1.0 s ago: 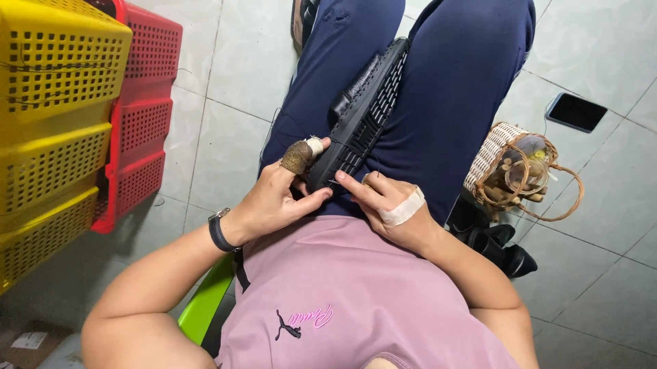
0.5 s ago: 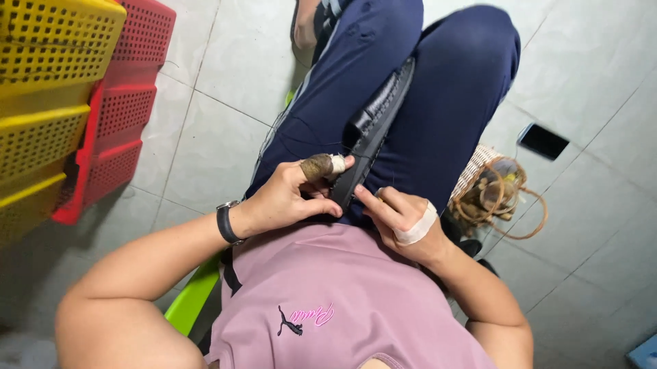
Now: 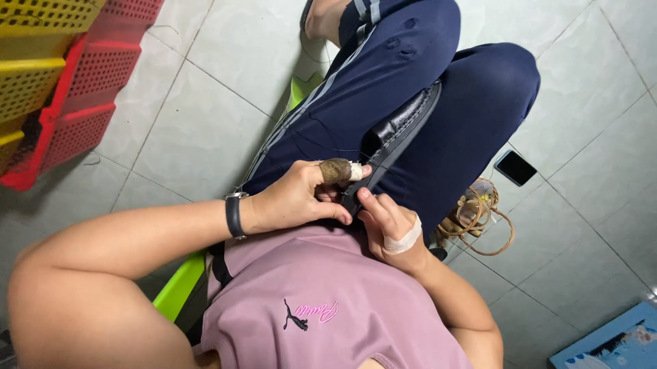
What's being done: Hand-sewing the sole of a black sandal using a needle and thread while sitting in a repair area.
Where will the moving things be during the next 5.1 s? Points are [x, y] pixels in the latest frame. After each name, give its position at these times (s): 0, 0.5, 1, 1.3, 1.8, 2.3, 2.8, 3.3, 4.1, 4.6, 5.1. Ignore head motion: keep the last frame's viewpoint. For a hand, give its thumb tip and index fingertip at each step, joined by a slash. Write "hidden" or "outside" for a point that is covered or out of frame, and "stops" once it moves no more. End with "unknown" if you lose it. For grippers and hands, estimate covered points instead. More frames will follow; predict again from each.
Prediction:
black sandal: [396, 141] [384, 166] [385, 165] [384, 163] [385, 161] [386, 161] [386, 164] [382, 164] [387, 166] [389, 162] [390, 159]
wooden-handled sewing awl: [379, 220] [374, 228] hidden hidden hidden [373, 227] [369, 229] [368, 229] hidden hidden hidden
black thread: [326, 140] [326, 140] [326, 140] [326, 140] [326, 140] [326, 140] [328, 172] [330, 167] [330, 169] [326, 168] [324, 164]
left hand: [357, 225]/[366, 173] [357, 245]/[363, 206] [356, 239]/[353, 215] [357, 236]/[348, 217] [352, 236]/[347, 211] [358, 242]/[353, 215] [307, 257]/[325, 253] [339, 220]/[334, 213] [359, 231]/[356, 217] [365, 245]/[361, 212] [370, 239]/[391, 198]
right hand: [364, 213]/[361, 191] [361, 235]/[383, 210] [370, 237]/[367, 215] [373, 236]/[367, 213] [363, 233]/[362, 210] [361, 231]/[370, 213] [367, 229]/[377, 219] [365, 231]/[370, 217] [376, 245]/[375, 214] [385, 237]/[373, 216] [386, 237]/[377, 216]

